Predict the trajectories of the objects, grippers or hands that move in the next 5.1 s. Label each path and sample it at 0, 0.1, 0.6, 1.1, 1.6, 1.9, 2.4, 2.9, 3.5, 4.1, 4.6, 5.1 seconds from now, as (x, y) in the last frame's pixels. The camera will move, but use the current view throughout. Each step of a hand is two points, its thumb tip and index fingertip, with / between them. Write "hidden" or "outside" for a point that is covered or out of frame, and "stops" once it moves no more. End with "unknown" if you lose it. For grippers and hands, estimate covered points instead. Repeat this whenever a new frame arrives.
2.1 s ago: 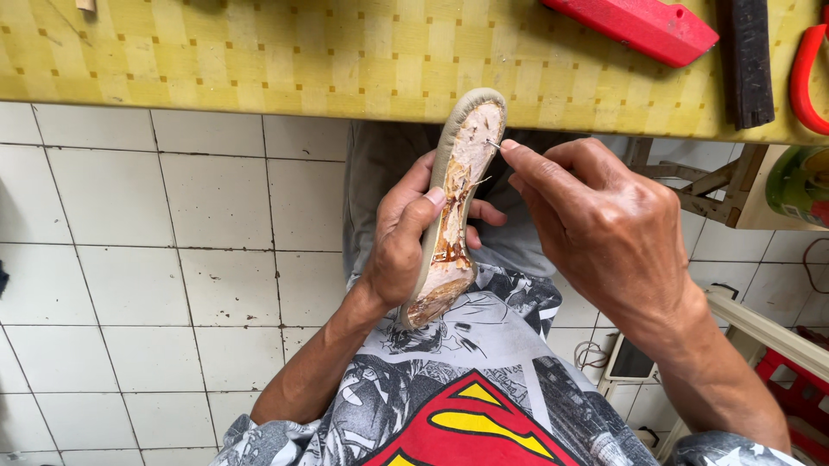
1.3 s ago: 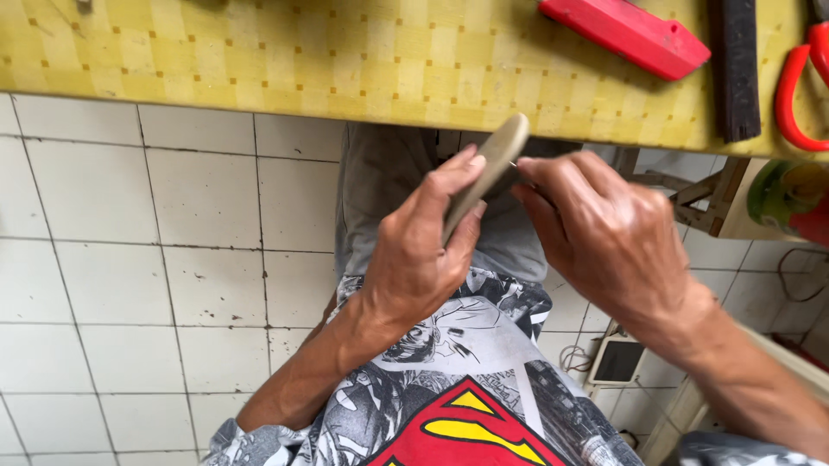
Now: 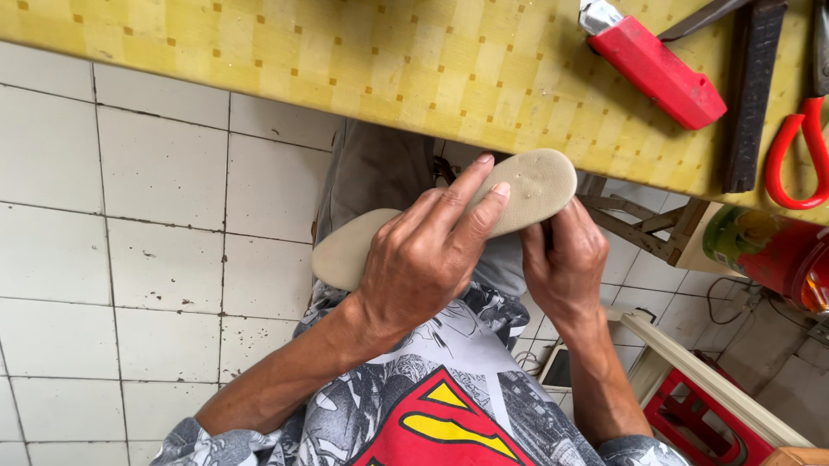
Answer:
beige shoe insole with glue-stained underside: (447, 220) (448, 219) (459, 228) (459, 230) (458, 229) (460, 228) (464, 234) (459, 229) (461, 225) (465, 229) (461, 225) (463, 218)
awl with dark handle: (547, 233) (550, 234) (567, 219) (543, 179) (545, 181) (544, 176) (546, 172) (551, 156) (541, 169) (539, 171) (546, 168) (546, 173)
left hand: (470, 205)/(501, 188) (473, 203)/(504, 187) (479, 199)/(483, 179) (483, 202)/(482, 179) (479, 197)/(481, 178) (480, 201)/(479, 180) (486, 206)/(482, 183) (481, 200)/(481, 180) stops
right hand: (529, 215)/(539, 224) (529, 216)/(536, 226) (546, 220)/(565, 191) (535, 188)/(535, 163) (533, 192)/(536, 166) (538, 190)/(534, 163) (545, 192)/(541, 158) (555, 171)/(547, 143) (546, 188)/(536, 156) (536, 190)/(529, 151) (545, 188)/(533, 152) (546, 191)/(529, 153)

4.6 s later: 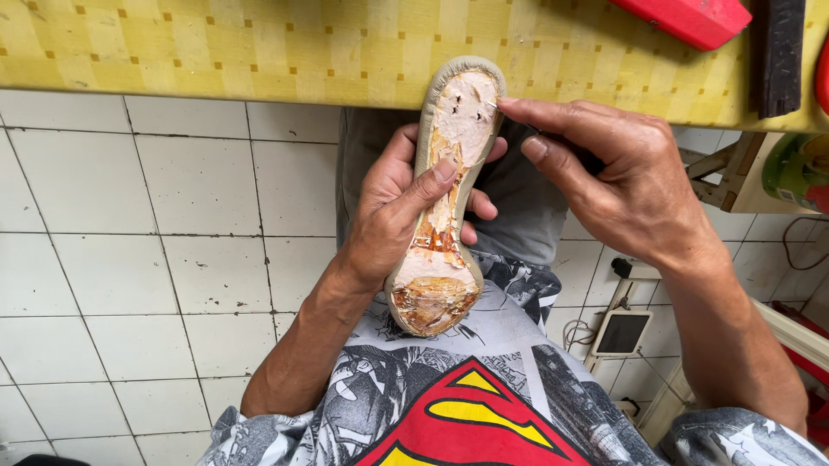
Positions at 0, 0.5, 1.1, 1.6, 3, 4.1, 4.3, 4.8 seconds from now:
beige shoe insole with glue-stained underside: (443, 198) (445, 190) (433, 220) (425, 243) (351, 156) (382, 141) (488, 192) (397, 232)
awl with dark handle: (525, 122) (524, 127) (553, 200) hidden (584, 103) hidden hidden (449, 284)
left hand: (452, 164)/(458, 145) (452, 166)/(456, 145) (459, 220)/(458, 175) (458, 223)/(481, 215) (440, 130)/(464, 130) (570, 219)/(538, 197) (542, 303)/(518, 295) (417, 244)/(407, 247)
right hand: (526, 144)/(508, 107) (526, 147)/(504, 109) (522, 199)/(522, 168) (540, 218)/(531, 198) (579, 98)/(536, 102) (614, 203)/(590, 188) (565, 325)/(539, 296) (447, 292)/(434, 275)

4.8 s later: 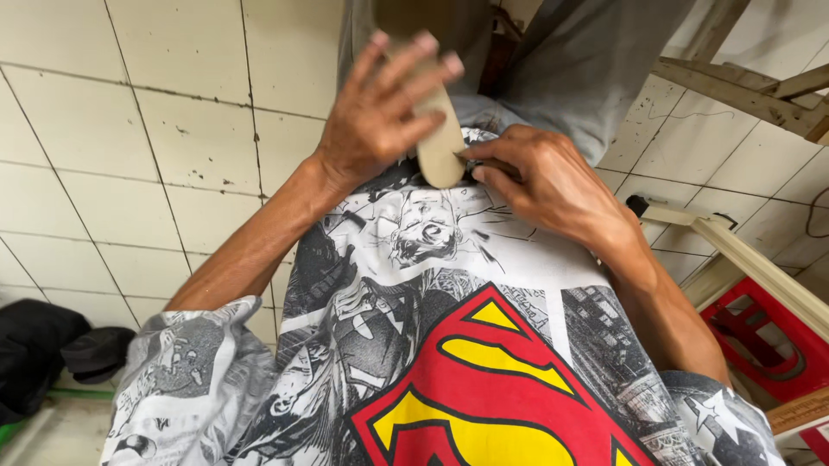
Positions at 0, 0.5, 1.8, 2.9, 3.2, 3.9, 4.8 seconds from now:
beige shoe insole with glue-stained underside: (425, 84) (408, 87) (416, 74) (416, 76) (416, 78) (418, 78) (403, 78)
awl with dark handle: (482, 162) (443, 169) (438, 170) (449, 182) (447, 178) (442, 174) (450, 178)
left hand: (449, 106)/(435, 107) (392, 88)/(434, 86) (391, 78)/(440, 85) (385, 70)/(443, 78) (384, 69)/(444, 79) (390, 68)/(443, 81) (399, 56)/(437, 88)
right hand: (479, 171)/(464, 149) (444, 182)/(426, 165) (442, 177)/(434, 166) (447, 194)/(442, 173) (448, 189)/(440, 169) (438, 180)/(430, 166) (444, 186)/(437, 171)

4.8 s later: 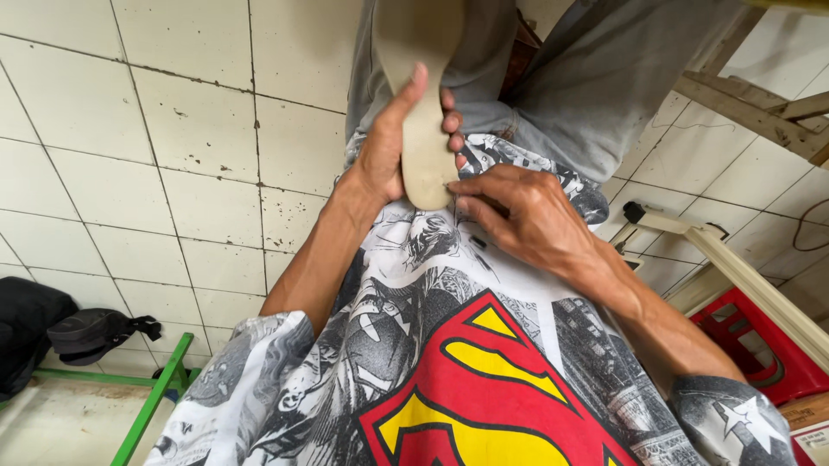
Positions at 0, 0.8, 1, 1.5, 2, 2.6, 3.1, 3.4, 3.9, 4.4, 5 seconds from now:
beige shoe insole with glue-stained underside: (422, 91) (441, 110) (464, 61) (433, 40) (425, 31) (391, 20) (398, 18) (377, 29) (342, 32) (382, 87) outside
awl with dark handle: (464, 193) hidden hidden hidden hidden hidden hidden hidden hidden hidden (719, 27)
left hand: (421, 69)/(454, 102) (444, 98)/(469, 86) (523, 84)/(510, 34) (553, 42)/outside (545, 42)/outside (530, 36)/outside (507, 20)/outside (501, 34)/outside (455, 13)/outside (480, 63)/(448, 25) outside
right hand: (458, 201)/(450, 185) (511, 198)/(496, 187) (559, 191)/(523, 205) (594, 171)/(565, 193) (576, 192)/(545, 193) (576, 188)/(553, 133) (560, 190)/(533, 178) (558, 192)/(534, 167) (563, 173)/(531, 153) (565, 168)/(549, 161) (745, 22)/outside

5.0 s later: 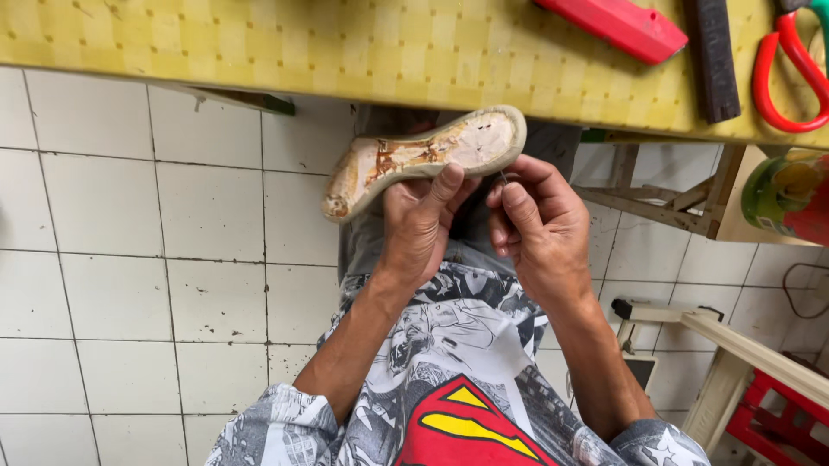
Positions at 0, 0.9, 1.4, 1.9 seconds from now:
beige shoe insole with glue-stained underside: (421, 154) (462, 176) (465, 196) (469, 186)
awl with dark handle: (506, 190) (501, 164) (481, 149) (498, 150)
left hand: (456, 167)/(440, 138) (460, 185)/(448, 136) (442, 164)/(456, 144) (456, 170)/(464, 144)
right hand: (513, 187)/(506, 161) (500, 186)/(491, 153) (485, 164)/(476, 133) (497, 161)/(491, 139)

